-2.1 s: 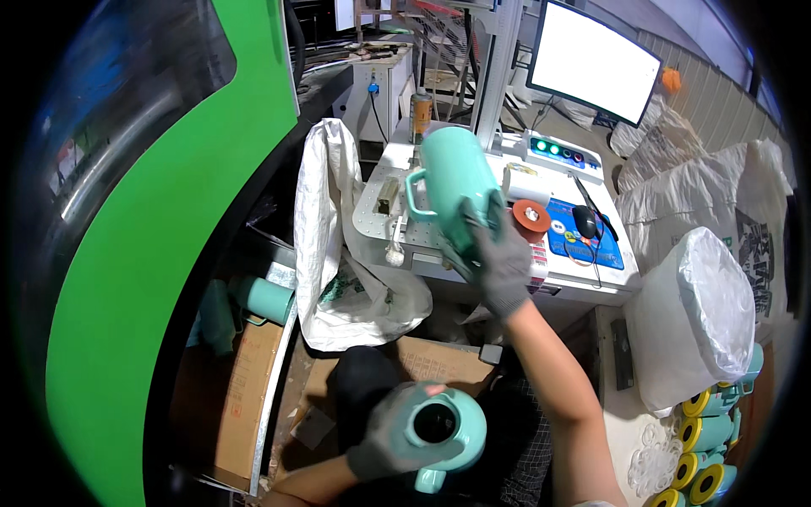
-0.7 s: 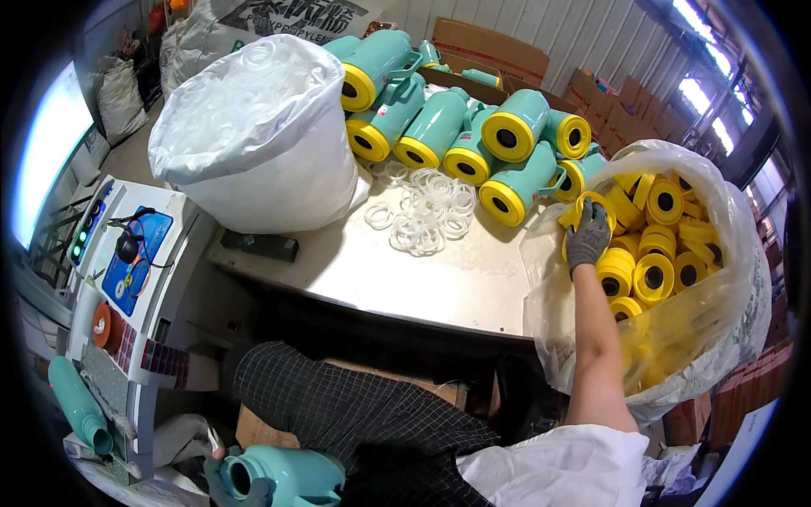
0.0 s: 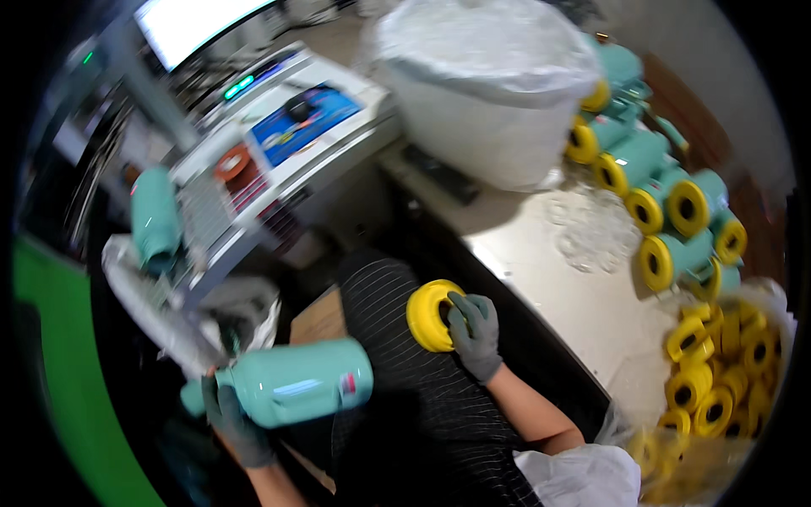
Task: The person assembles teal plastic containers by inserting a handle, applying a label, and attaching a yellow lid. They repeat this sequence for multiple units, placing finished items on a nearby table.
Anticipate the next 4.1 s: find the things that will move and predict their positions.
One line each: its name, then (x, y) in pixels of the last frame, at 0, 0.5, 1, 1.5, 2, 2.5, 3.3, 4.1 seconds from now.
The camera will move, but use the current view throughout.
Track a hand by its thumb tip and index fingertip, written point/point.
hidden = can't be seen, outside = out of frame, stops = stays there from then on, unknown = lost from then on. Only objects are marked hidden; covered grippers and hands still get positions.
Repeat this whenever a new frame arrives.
teal plastic container with handle: (294, 383) (321, 360) (315, 356) (656, 167) hidden hidden hidden hidden
teal plastic container with handle: (197, 393) (197, 393) (197, 393) (197, 393) (197, 393) (197, 393) (210, 408) (343, 386)
yellow round lid: (436, 316) (371, 317) (398, 306) (618, 232) hidden hidden hidden hidden
left hand: (226, 386)/(221, 365) (282, 381)/(283, 366) (254, 384)/(241, 367) (360, 366)/(347, 321) (316, 391)/(290, 377) (218, 397)/(224, 422) (262, 447)/(226, 415) (369, 415)/(324, 361)
right hand: (451, 316)/(455, 290) (373, 357)/(379, 298) (409, 339)/(399, 296) (612, 234)/(620, 215) (407, 269)/(392, 258) (338, 370)/(335, 369) (282, 332)/(273, 306) (397, 368)/(386, 353)

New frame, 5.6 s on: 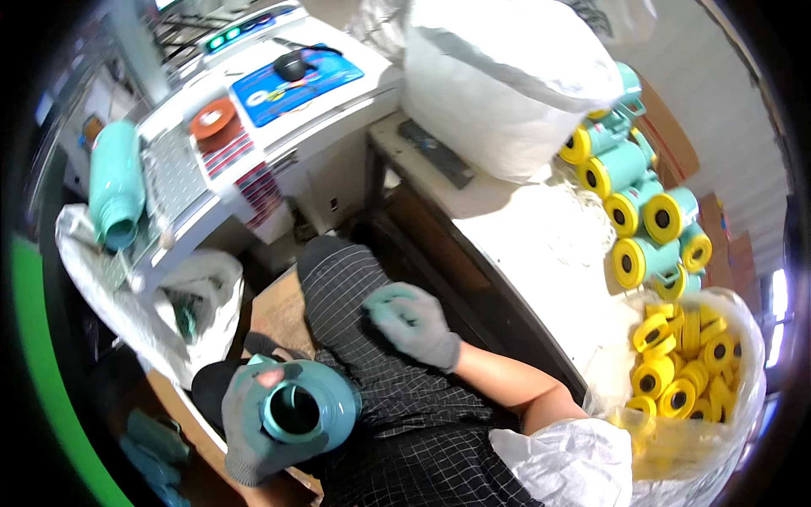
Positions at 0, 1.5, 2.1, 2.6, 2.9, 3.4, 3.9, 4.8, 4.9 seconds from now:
teal plastic container with handle: (308, 406) (304, 377) (325, 393) (398, 367) (416, 259) (410, 281) (402, 291) (395, 299) (395, 301)
long strip of red barcode labels: (253, 188) (253, 188) (253, 188) (253, 188) (247, 191) (260, 197) (259, 197) (253, 206) (253, 206)
left hand: (321, 422)/(283, 373) (317, 373)/(303, 352) (311, 360)/(306, 351) (365, 357)/(349, 328) (254, 236)/(238, 236) (272, 256)/(253, 235) (269, 253)/(260, 242) (327, 299)/(342, 301) (328, 302)/(339, 302)
right hand: (378, 314)/(380, 317) (333, 407)/(323, 380) (340, 402)/(343, 388) (476, 333)/(459, 338) (488, 325)/(487, 281) (458, 352)/(491, 285) (445, 364)/(484, 298) (434, 373)/(470, 312) (433, 373)/(467, 314)

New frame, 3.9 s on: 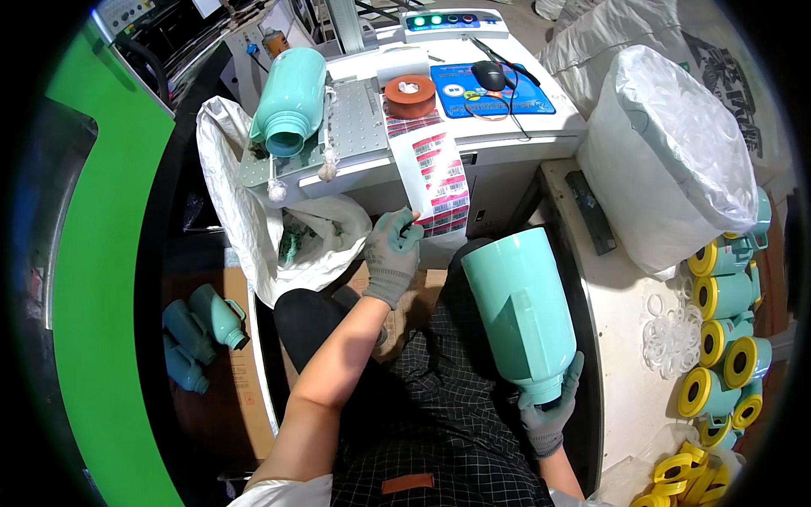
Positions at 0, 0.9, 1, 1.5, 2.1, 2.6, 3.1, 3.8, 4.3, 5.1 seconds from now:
teal plastic container with handle: (290, 100) (290, 100) (290, 100) (290, 100) (302, 365) (351, 370) (386, 362) (369, 334) (416, 329) (420, 347)
teal plastic container with handle: (521, 314) (512, 319) (511, 320) (537, 289) (314, 101) (301, 86) (292, 99) stops
yellow round lid: hidden hidden hidden hidden hidden hidden (682, 472) (633, 395) (553, 329) (526, 362)
small red and white barcode label: hidden (478, 294) (477, 296) (530, 245) hidden hidden hidden (390, 371) (424, 328) (445, 361)
left hand: (416, 227)/(412, 214) (462, 290)/(472, 298) (463, 293)/(470, 297) (337, 204)/(302, 168) (347, 372)/(312, 322) (372, 380)/(357, 330) (344, 344)/(339, 292) (306, 289)/(303, 267) (326, 324)/(342, 318) (332, 332)/(341, 329)
right hand: (519, 395)/(579, 353) (504, 399)/(564, 360) (503, 399)/(561, 360) (541, 377)/(600, 330) (355, 167)/(336, 103) (292, 146)/(278, 121) (615, 324)/(647, 317) (617, 383)/(624, 360) (528, 335)/(544, 307) (548, 387)/(522, 341)

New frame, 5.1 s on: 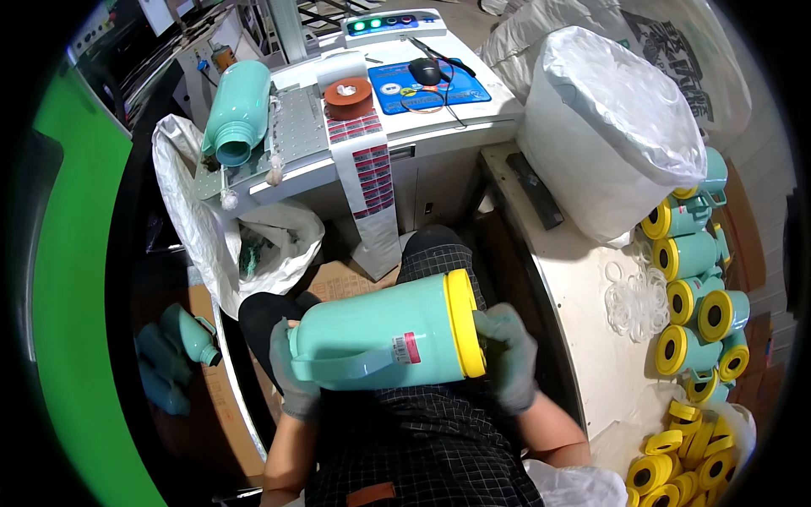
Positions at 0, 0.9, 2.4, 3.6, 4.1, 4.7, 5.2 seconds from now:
teal plastic container with handle: (378, 336) (719, 280) hidden hidden hidden hidden hidden
teal plastic container with handle: (191, 335) hidden (194, 303) (346, 338) (353, 343) (420, 336) (400, 330)
yellow round lid: (465, 323) (680, 318) hidden hidden hidden hidden hidden
translucent white plastic ring: hidden hidden hidden hidden hidden (607, 257) (417, 302)
left hand: (292, 331)/(301, 328) (416, 354)/(423, 306) (247, 370)/(249, 337) (398, 364)/(386, 304) (379, 394)/(369, 336) (417, 361)/(428, 301) (414, 362)/(419, 319)
right hand: (504, 355)/(474, 315) (675, 317)/(686, 297) (304, 330)/(309, 277) (478, 364)/(473, 358) (383, 278)/(392, 242) (600, 270)/(603, 266) (423, 349)/(425, 328)

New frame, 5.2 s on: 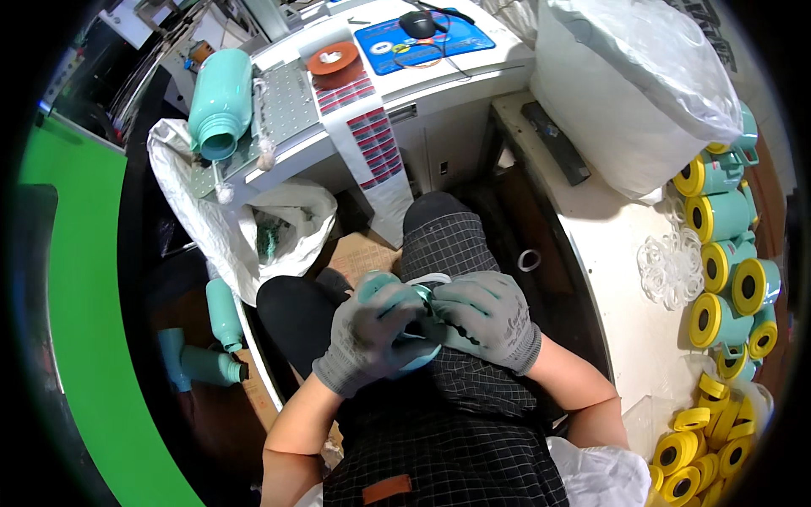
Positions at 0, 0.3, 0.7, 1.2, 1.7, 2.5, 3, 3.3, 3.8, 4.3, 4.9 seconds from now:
teal plastic container with handle: (222, 101) (222, 101) (222, 101) (222, 101) (222, 101) (222, 101) (222, 101) (222, 101) (222, 101) (198, 192) (318, 348)
teal plastic container with handle: (403, 323) (404, 329) (396, 325) (391, 337) (441, 342) (512, 252) (495, 265) (486, 269) (506, 247) (374, 91) (208, 101)
long strip of red barcode labels: (369, 146) (369, 146) (369, 146) (369, 146) (369, 146) (369, 153) (360, 129) stops
small red and white barcode label: hidden hidden hidden hidden hidden hidden (384, 241) (443, 252) (489, 207) (327, 58) hidden
translucent white plastic ring: (428, 281) (409, 298) hidden hidden hidden hidden hidden hidden hidden hidden hidden
left hand: (430, 346)/(430, 301) (424, 351)/(399, 331) (382, 330)/(389, 298) (389, 317)/(387, 308) (440, 373)/(424, 323) (369, 220)/(351, 199) (388, 246)/(383, 243) (428, 251)/(433, 251) (330, 219)/(285, 197) (241, 248)/(176, 225) (337, 347)/(297, 304)
right hand: (438, 332)/(438, 310) (419, 369)/(424, 330) (393, 354)/(402, 334) (402, 360)/(408, 339) (512, 350)/(523, 306) (532, 337)/(587, 285) (503, 352)/(562, 301) (494, 353)/(553, 305) (527, 337)/(582, 283) (427, 178)/(462, 96) (234, 132)/(205, 126)

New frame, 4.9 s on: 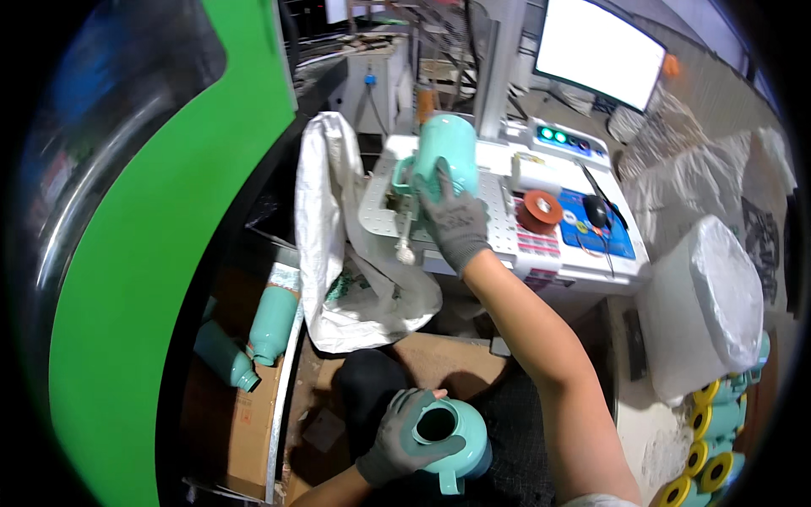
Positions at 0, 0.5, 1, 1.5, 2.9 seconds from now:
teal plastic container with handle: (454, 440) (468, 447) (509, 455) (477, 424) (512, 441)
yellow round lid: hidden hidden hidden (673, 490) (573, 463)
small red and white barcode label: hidden hidden hidden (502, 441) (528, 458)
left hand: (460, 443)/(441, 394) (439, 423)/(444, 386) (497, 441)/(507, 395) (410, 371)/(417, 362) (443, 409)/(446, 391)
right hand: (435, 204)/(414, 176) (557, 392)/(587, 364) (645, 499)/(656, 500) (678, 498)/(680, 487) (675, 428)/(659, 373)

